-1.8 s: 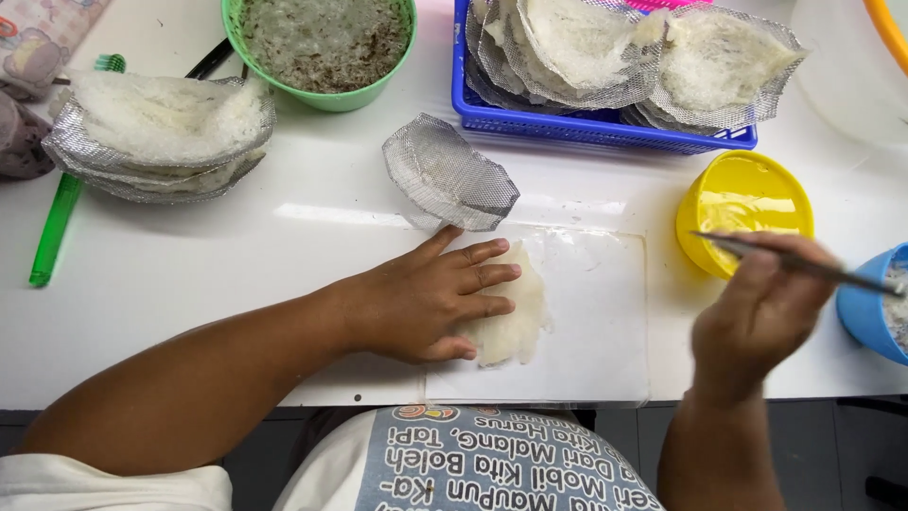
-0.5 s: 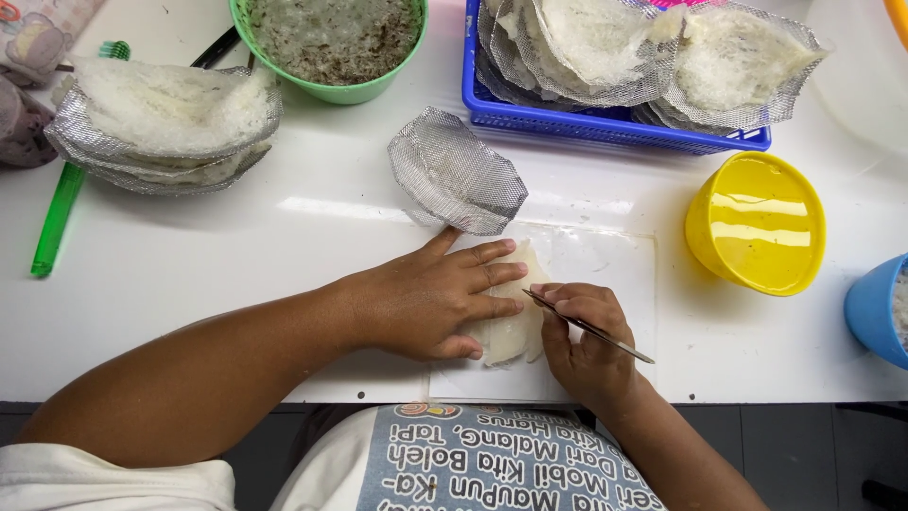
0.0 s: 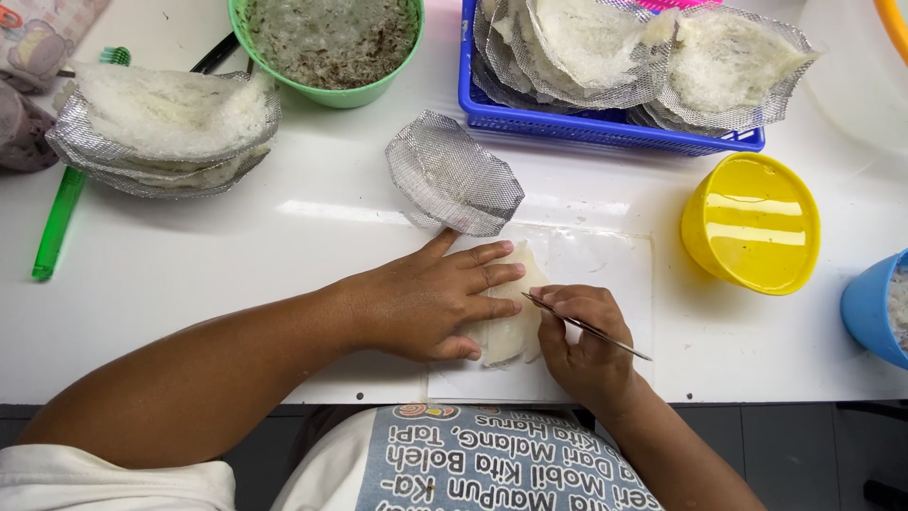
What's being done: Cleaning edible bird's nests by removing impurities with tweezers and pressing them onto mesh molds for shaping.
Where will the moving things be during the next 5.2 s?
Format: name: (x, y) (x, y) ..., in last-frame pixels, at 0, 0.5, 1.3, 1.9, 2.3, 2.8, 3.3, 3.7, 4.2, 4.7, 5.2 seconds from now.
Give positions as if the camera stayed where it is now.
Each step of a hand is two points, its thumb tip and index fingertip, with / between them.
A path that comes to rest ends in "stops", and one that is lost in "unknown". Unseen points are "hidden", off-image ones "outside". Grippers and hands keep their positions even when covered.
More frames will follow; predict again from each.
metal tweezers: (586, 326) (742, 264) (800, 314) (592, 380) (573, 385) (566, 391) (573, 397) (566, 397) (578, 410) (786, 409) (687, 358)
left hand: (476, 355)/(517, 306) (478, 336)/(514, 286) (481, 334)/(517, 284) (465, 370)/(496, 348) (472, 365)/(507, 345) (473, 357)/(499, 345) (476, 353)/(495, 344) (477, 349)/(491, 344) (475, 348)/(491, 347) (474, 355)/(496, 347) (484, 373)/(522, 346)
right hand: (553, 310)/(564, 310) (683, 248)/(698, 245) (745, 267)/(772, 268) (543, 365)/(564, 368) (537, 368)/(548, 373) (533, 374)/(541, 380) (540, 375)/(548, 383) (534, 373)/(543, 385) (543, 382)/(553, 399) (730, 357)/(759, 369) (647, 337)/(663, 338)

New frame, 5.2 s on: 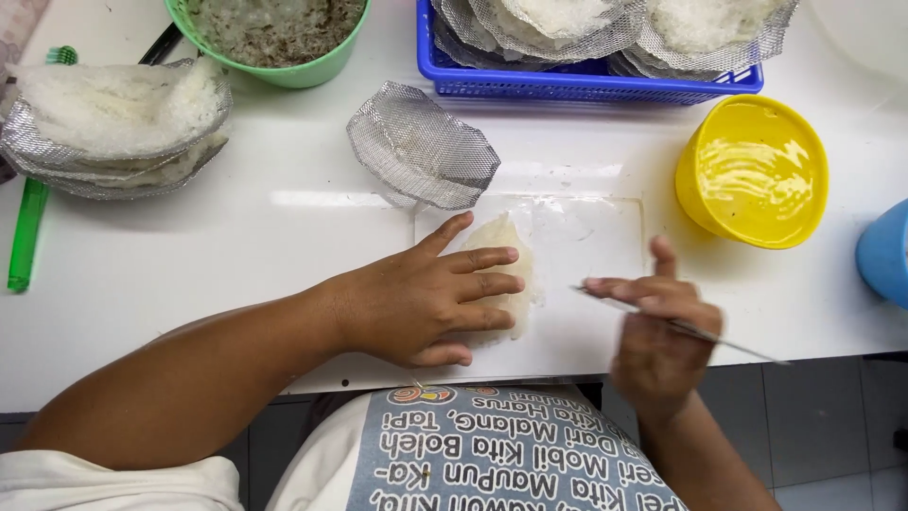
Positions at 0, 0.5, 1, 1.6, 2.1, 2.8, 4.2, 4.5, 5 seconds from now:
metal tweezers: (681, 326) (590, 325) (586, 327) (591, 329) (829, 257) (601, 304) stops
left hand: (469, 355)/(508, 324) (467, 358)/(507, 327) (467, 358)/(508, 328) (466, 358)/(508, 326) (481, 347)/(512, 310) (486, 352)/(523, 298) (483, 353)/(518, 299) (483, 352)/(519, 300) (489, 360)/(530, 285)
right hand: (637, 307)/(653, 306) (545, 314)/(562, 317) (543, 315)/(557, 318) (549, 317)/(565, 321) (779, 249)/(782, 239) (562, 297)/(572, 291) (567, 289)/(577, 281) (566, 289)/(575, 281) (563, 291)/(570, 283)

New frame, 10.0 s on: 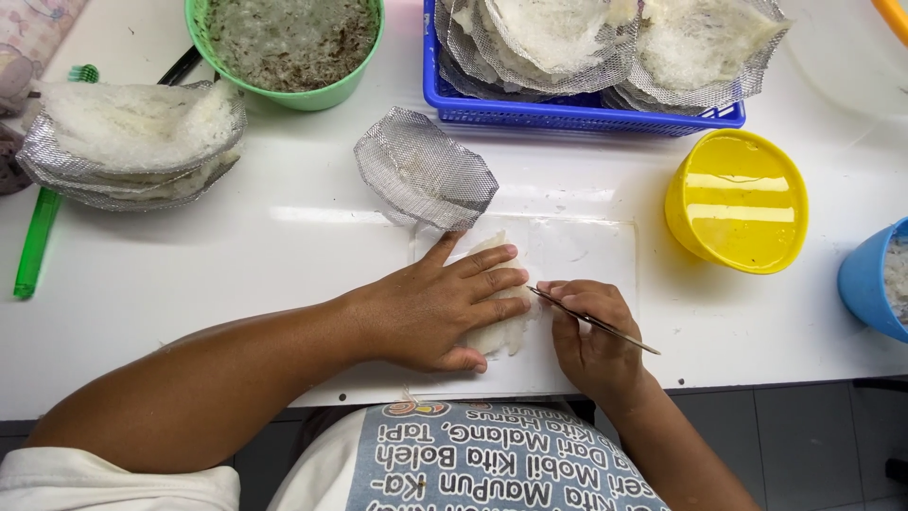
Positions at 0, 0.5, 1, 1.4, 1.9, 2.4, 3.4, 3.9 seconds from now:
metal tweezers: (594, 321) (591, 320) (592, 320) (585, 319) (740, 327) (654, 289) (560, 301) (550, 303)
left hand: (483, 368)/(526, 303) (483, 368)/(526, 303) (483, 367)/(525, 302) (483, 367)/(526, 302) (485, 359)/(535, 296) (424, 331)/(460, 299) (440, 356)/(483, 299) (441, 355)/(483, 298)
right hand: (557, 308)/(566, 301) (554, 308)/(562, 301) (555, 307)/(565, 302) (556, 307)/(564, 303) (688, 290)/(711, 278) (626, 279)/(624, 267) (518, 291)/(534, 287) (509, 289)/(522, 288)

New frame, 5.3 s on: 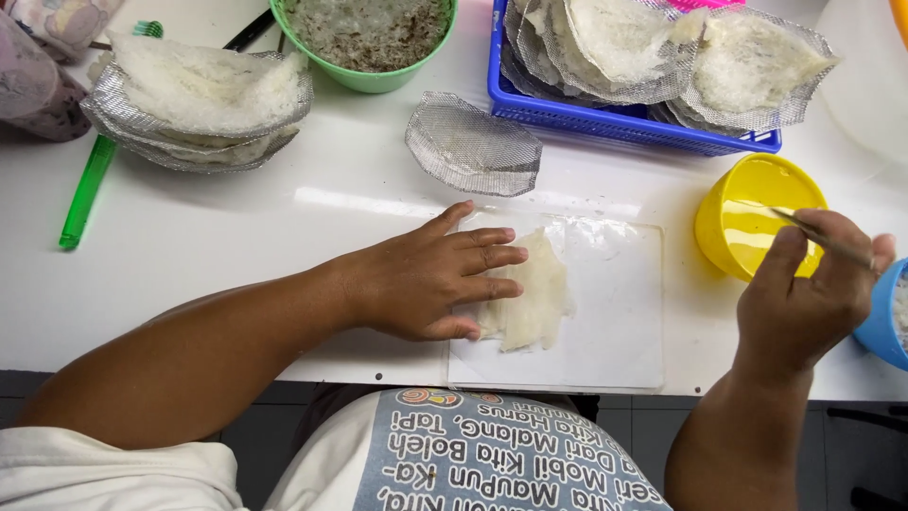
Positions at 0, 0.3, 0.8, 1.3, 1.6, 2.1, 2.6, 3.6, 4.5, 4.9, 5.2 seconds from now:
metal tweezers: (827, 240) (672, 318) (591, 327) (606, 319) (719, 353) (674, 371) (590, 357) (578, 364) (576, 366) (613, 381) (726, 375)
left hand: (479, 337)/(517, 292) (482, 346)/(522, 302) (480, 347)/(523, 302) (482, 347)/(526, 301) (485, 343)/(529, 297) (493, 337)/(506, 333) (488, 356)/(517, 336) (491, 351)/(518, 337) (493, 351)/(516, 340) (491, 352)/(516, 339) (500, 368)/(514, 360)
right hand: (807, 241)/(804, 234) (624, 299)/(653, 295) (554, 311)/(569, 309) (562, 303)/(581, 299) (660, 308)/(702, 324) (634, 349)/(658, 351) (552, 339)/(566, 345) (542, 343)/(556, 348) (544, 341)/(555, 350) (573, 353)/(590, 365) (721, 362)/(711, 355)

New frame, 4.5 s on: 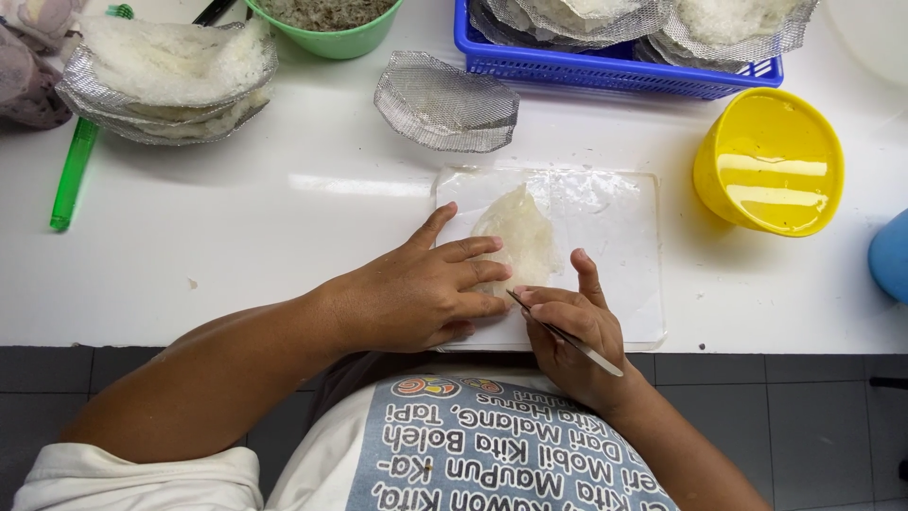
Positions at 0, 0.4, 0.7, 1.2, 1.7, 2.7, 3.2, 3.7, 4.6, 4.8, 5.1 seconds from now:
metal tweezers: (565, 334) (603, 344) (734, 339) (651, 388) (665, 415) (640, 356) (740, 268) (581, 282) (557, 292) (571, 294) (789, 309)
flat wet piece of bird's nest: (514, 244) (514, 244) (514, 244) (514, 244) (495, 294) (568, 292) (526, 250) stops
white laminated sheet: (548, 258) (548, 258) (548, 258) (529, 276) (539, 296) (547, 246) (475, 249) stops
left hand: (477, 325)/(501, 312) (475, 326)/(501, 311) (479, 336)/(494, 327) (464, 366)/(479, 363) (394, 378)/(405, 374) (552, 307)/(534, 309) (364, 264)/(346, 248) (454, 326)/(496, 278) (448, 321)/(497, 282) (447, 322)/(495, 286) (447, 316)/(487, 286)
right hand: (529, 310)/(540, 316) (560, 319)/(576, 327) (728, 326)/(716, 318) (614, 379)/(599, 374) (633, 368)/(650, 376) (603, 360)/(616, 317) (686, 264)/(693, 250) (542, 276)/(548, 271) (522, 281)/(529, 280) (534, 281)/(540, 281) (715, 262)/(743, 266)

